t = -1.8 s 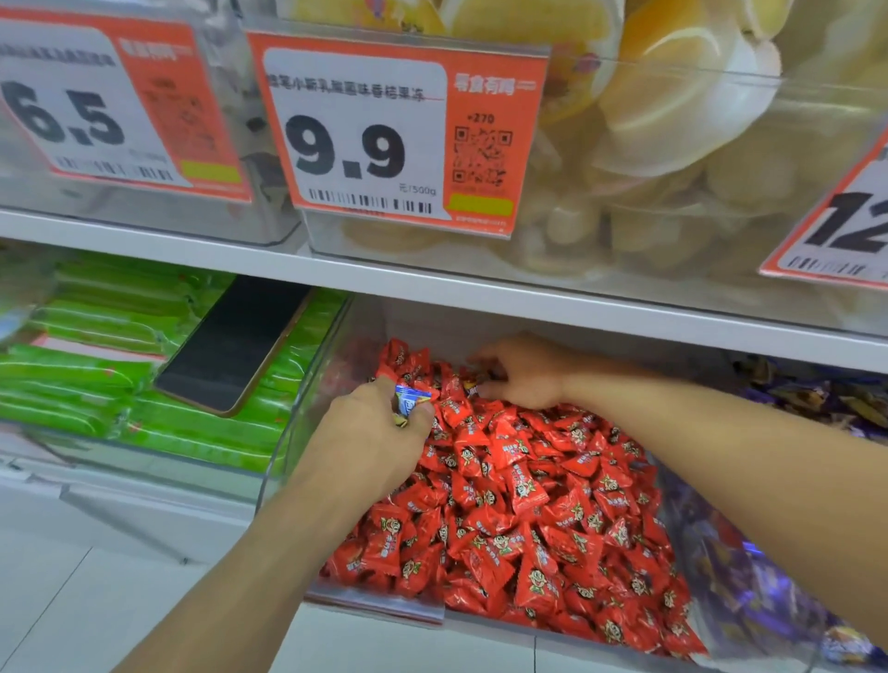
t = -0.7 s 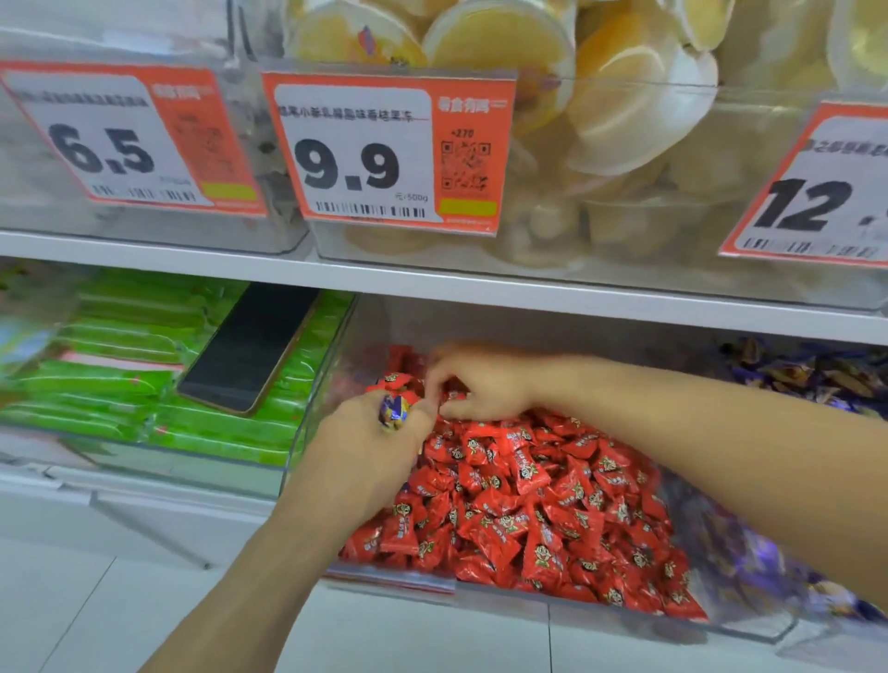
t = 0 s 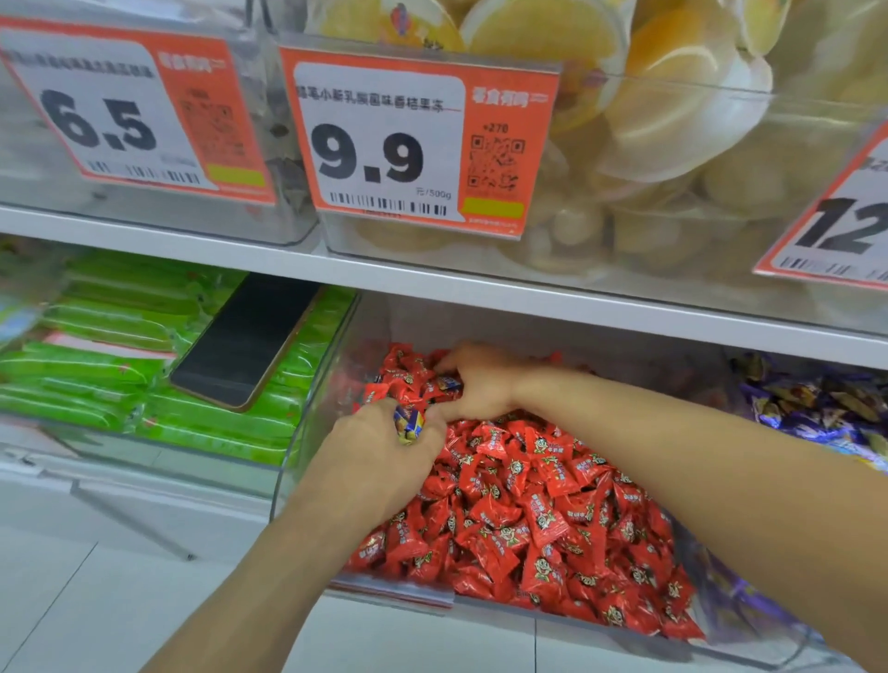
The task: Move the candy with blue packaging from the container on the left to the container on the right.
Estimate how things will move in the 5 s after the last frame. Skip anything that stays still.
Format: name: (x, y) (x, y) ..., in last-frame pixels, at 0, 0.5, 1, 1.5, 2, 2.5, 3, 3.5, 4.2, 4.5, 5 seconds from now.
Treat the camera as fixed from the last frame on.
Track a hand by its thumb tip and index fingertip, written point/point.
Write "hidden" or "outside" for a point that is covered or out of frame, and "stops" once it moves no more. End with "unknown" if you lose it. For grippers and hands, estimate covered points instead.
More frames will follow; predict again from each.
handful of blue-wrapped candies: (407, 423) (409, 427) (371, 450) (365, 511) (369, 486) (340, 478) (369, 469) (374, 481) (372, 482) (369, 489) (381, 484)
blue-wrapped candy: (448, 384) (455, 406) (449, 352) (437, 517) hidden hidden hidden hidden hidden hidden hidden
left hand: (444, 406)/(407, 440) (443, 415)/(407, 446) (414, 444)/(396, 465) (410, 485)/(425, 467) (422, 464)/(420, 497) (389, 475)/(389, 475) (405, 469)/(389, 481) (413, 472)/(392, 485) stops
right hand: (423, 416)/(433, 365) (453, 422)/(445, 400) (449, 363)/(462, 366) (423, 503)/(387, 501) (405, 549)/(436, 492) (367, 475)/(353, 428) (465, 409)/(514, 423) (402, 419)/(396, 375) (450, 460)/(412, 398) (445, 392)/(413, 389) (380, 410)/(400, 366)

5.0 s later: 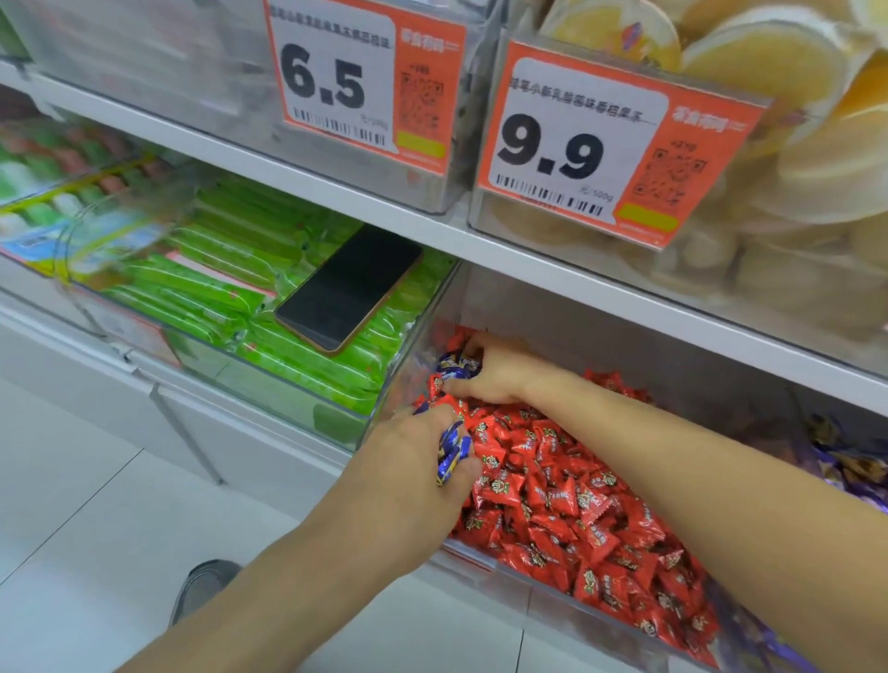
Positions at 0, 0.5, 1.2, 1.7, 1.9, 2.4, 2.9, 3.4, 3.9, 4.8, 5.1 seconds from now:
handful of blue-wrapped candies: (452, 450) (452, 450) (447, 450) (444, 447) (425, 438) (418, 426) (771, 528) outside hidden hidden hidden
small bunch of blue-wrapped candies: (459, 365) (460, 362) (498, 342) (471, 365) (468, 372) (555, 359) outside outside hidden hidden hidden
pile of red-wrapped candies: (569, 500) (569, 500) (569, 500) (569, 500) (569, 500) (569, 500) (569, 500) (569, 500) (569, 500) (568, 478) (546, 478)
left hand: (482, 445)/(459, 455) (483, 448)/(455, 460) (475, 447)/(450, 459) (476, 442)/(451, 453) (464, 437)/(440, 447) (465, 432)/(450, 440) (834, 542)/(814, 550) outside outside (511, 481)/(509, 420) (567, 435)/(565, 345)
right hand: (441, 386)/(463, 350) (454, 382)/(450, 353) (498, 344)/(475, 344) (454, 400)/(456, 368) (456, 394)/(467, 373) (543, 322)/(541, 335) outside outside outside (521, 483)/(512, 413) (557, 457)/(589, 380)

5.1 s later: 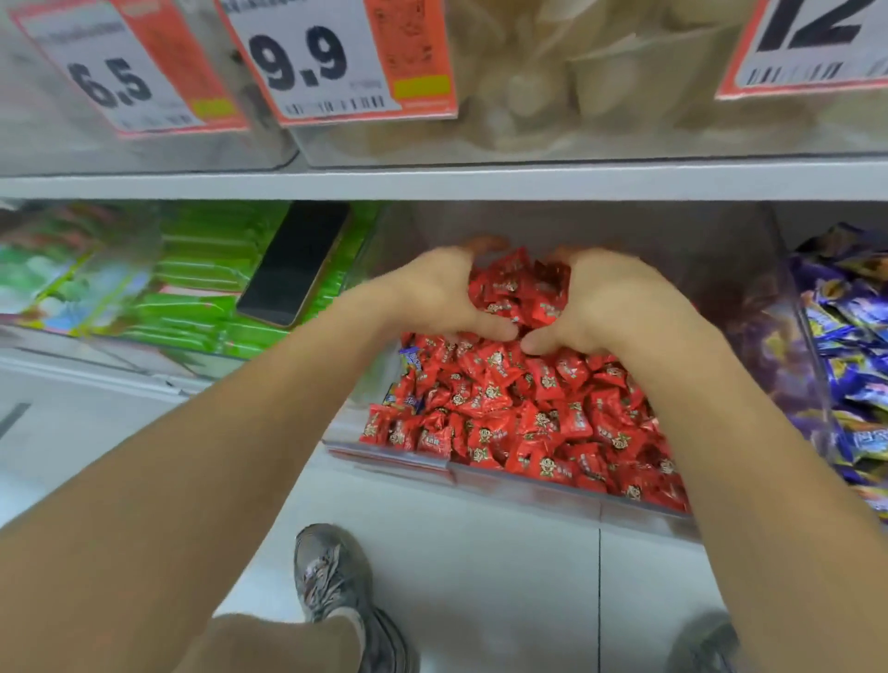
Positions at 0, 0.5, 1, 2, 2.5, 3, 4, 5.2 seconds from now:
blue and gold wrapped candy: hidden hidden hidden (478, 426) (485, 410) (521, 377) (491, 367) (482, 377)
blue and gold wrapped candy: (411, 358) (411, 358) (411, 358) (411, 358) (449, 352) (446, 365) (440, 390) (417, 394)
pile of red-wrapped candies: (520, 382) (547, 370) (557, 373) (564, 384) (567, 373) (570, 374) stops
left hand: (519, 335)/(509, 247) (430, 440)/(431, 355) (455, 453)/(446, 376) (473, 452)/(473, 420) (448, 360)/(464, 347) (450, 400)/(461, 342) (449, 407)/(439, 377) (412, 420)/(437, 392)
right hand: (514, 358)/(546, 275) (476, 457)/(452, 366) (506, 454)/(501, 374) (553, 419)/(554, 379) (485, 427)/(493, 403) (524, 384)/(524, 373) (476, 402)/(472, 366) (468, 398)/(480, 387)

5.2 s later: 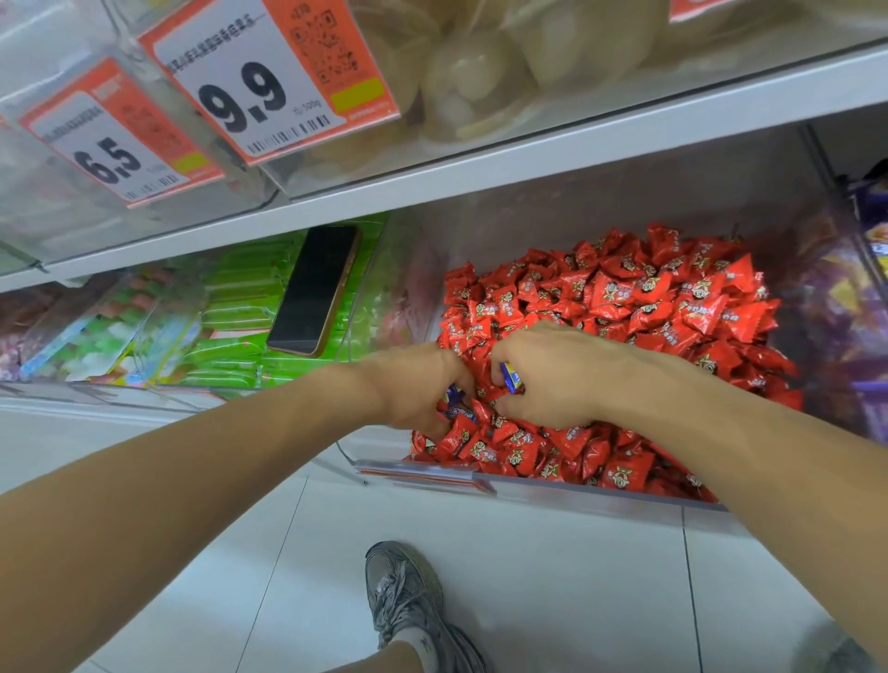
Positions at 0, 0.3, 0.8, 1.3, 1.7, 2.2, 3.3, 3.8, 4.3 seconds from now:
blue and gold wrapped candy: (511, 377) (513, 374) (507, 351) (503, 378) (526, 354) hidden hidden hidden (483, 351)
blue and gold wrapped candy: (457, 402) (450, 393) (431, 333) (460, 389) (408, 374) (334, 377) (358, 383) (377, 380) (427, 358)
pile of red-wrapped candies: (610, 361) (610, 361) (610, 361) (610, 361) (586, 381) (583, 379) (558, 355) (578, 358) (539, 353)
left hand: (446, 430)/(470, 399) (446, 426)/(452, 407) (474, 361)/(444, 356) (479, 395)/(448, 400) (430, 386)/(427, 367) (359, 389)/(363, 387) (370, 379)/(380, 390) (391, 376)/(403, 385) (466, 395)/(472, 359)
right hand: (498, 401)/(512, 388) (499, 397)/(514, 383) (452, 383)/(488, 380) (479, 424)/(495, 412) (520, 453)/(509, 391) (485, 355)/(459, 332) (440, 430)/(448, 386) (439, 375)/(457, 341) (462, 384)/(460, 344)

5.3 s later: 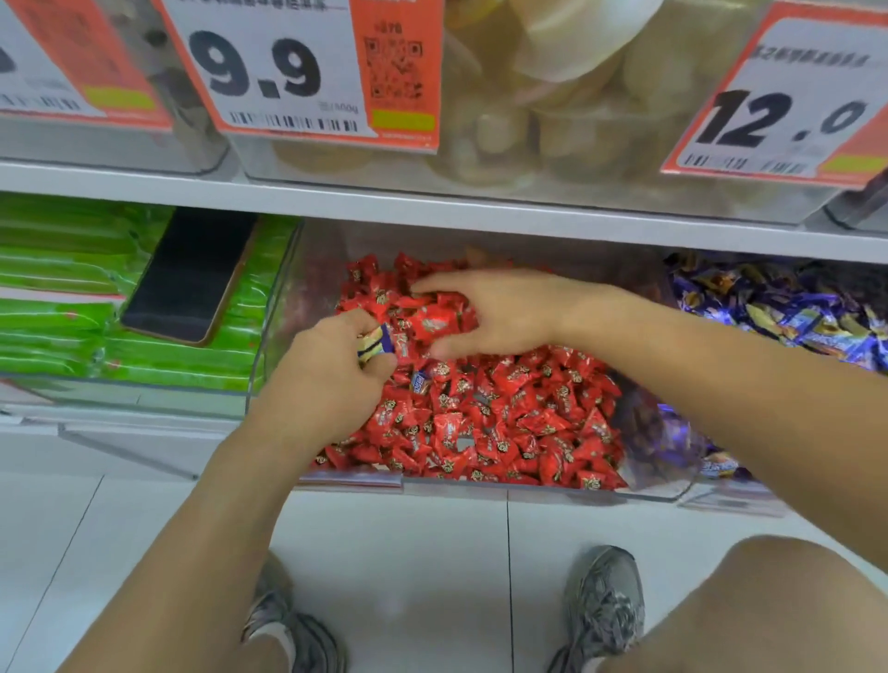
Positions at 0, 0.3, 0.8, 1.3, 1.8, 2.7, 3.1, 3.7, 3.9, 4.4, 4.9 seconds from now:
blue and gold wrapped candy: (375, 350) (367, 394) (372, 401) (373, 394) (374, 387) (382, 347) (377, 338) (402, 352) (408, 343) (410, 333) (403, 334)
blue and gold wrapped candy: (372, 341) (365, 386) (372, 394) (372, 390) (373, 384) (379, 344) (374, 335) (400, 351) (405, 342) (408, 332) (400, 332)
blue and gold wrapped candy: (419, 382) (419, 382) (419, 382) (419, 382) (463, 380) (417, 358) (415, 348) (438, 364) (441, 356) (442, 342) (434, 346)
pile of red-wrapped candies: (479, 382) (467, 381) (468, 384) (467, 378) (467, 378) (463, 381) (469, 379) (462, 376) (462, 372) (463, 369) (449, 382)
left hand: (393, 348)/(391, 344) (390, 400)/(370, 365) (406, 406)/(377, 391) (399, 421)/(372, 394) (419, 398)/(385, 403) (417, 350)/(405, 368) (411, 337)/(402, 359) (437, 361)/(424, 372) (438, 349)/(431, 362) (442, 335)/(436, 347) (436, 334)/(429, 344)
right hand: (428, 350)/(411, 283) (468, 431)/(409, 298) (414, 390)/(417, 367) (420, 393)/(401, 365) (456, 406)/(445, 361) (570, 432)/(517, 318) (428, 390)/(417, 308) (520, 446)/(478, 345) (516, 307)/(511, 246) (503, 450)/(486, 383) (442, 336)/(457, 304)

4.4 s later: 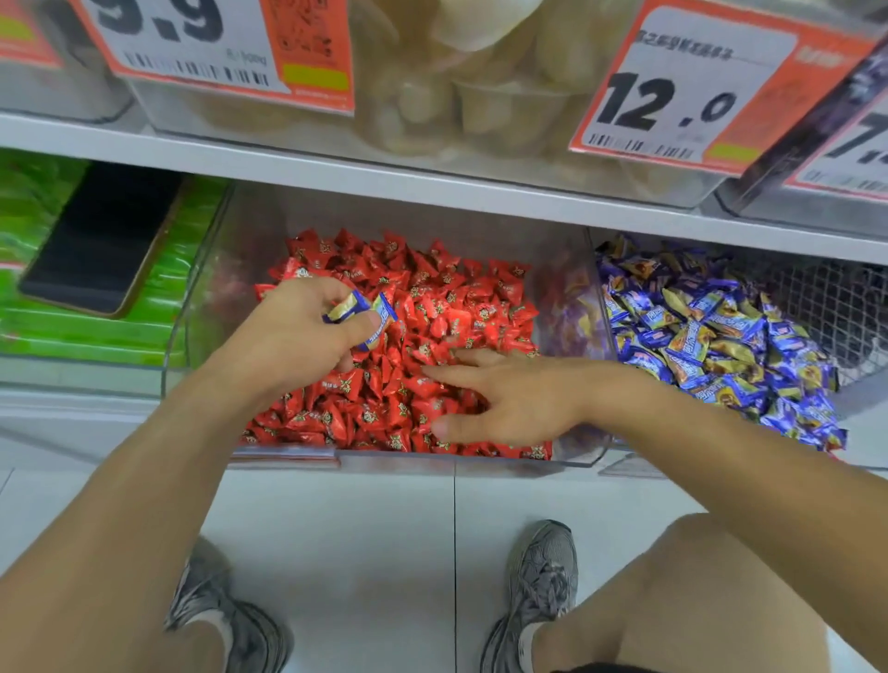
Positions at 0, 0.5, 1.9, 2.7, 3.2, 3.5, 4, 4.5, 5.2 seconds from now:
blue and gold wrapped candy: (347, 308) (339, 309) (311, 366) (236, 353) (152, 380) (138, 393) (237, 368) (295, 356) (283, 343)
blue and gold wrapped candy: (344, 307) (336, 307) (309, 362) (233, 350) (148, 377) (133, 390) (233, 365) (292, 353) (280, 340)
blue and gold wrapped candy: (379, 318) (371, 321) hidden (253, 356) (186, 382) (174, 393) (259, 374) (320, 363) (309, 350)
pile of red-wrapped candies: (402, 347) (392, 361) (420, 369) (417, 369) (419, 360) (406, 363) (416, 359) (411, 340) (415, 351)
left hand: (379, 311)/(373, 322) (373, 310)/(367, 320) (302, 371)/(309, 359) (257, 360)/(279, 333) (194, 389)/(220, 357) (180, 400)/(207, 370) (263, 377)/(286, 354) (316, 365)/(343, 343) (305, 352)/(329, 332)
right hand: (437, 423)/(426, 361) (384, 314)/(402, 284) (380, 340)/(374, 319) (337, 380)/(311, 342) (305, 401)/(268, 347) (329, 310)/(319, 256) (415, 343)/(419, 291) (350, 423)/(326, 392) (364, 394)/(320, 325)

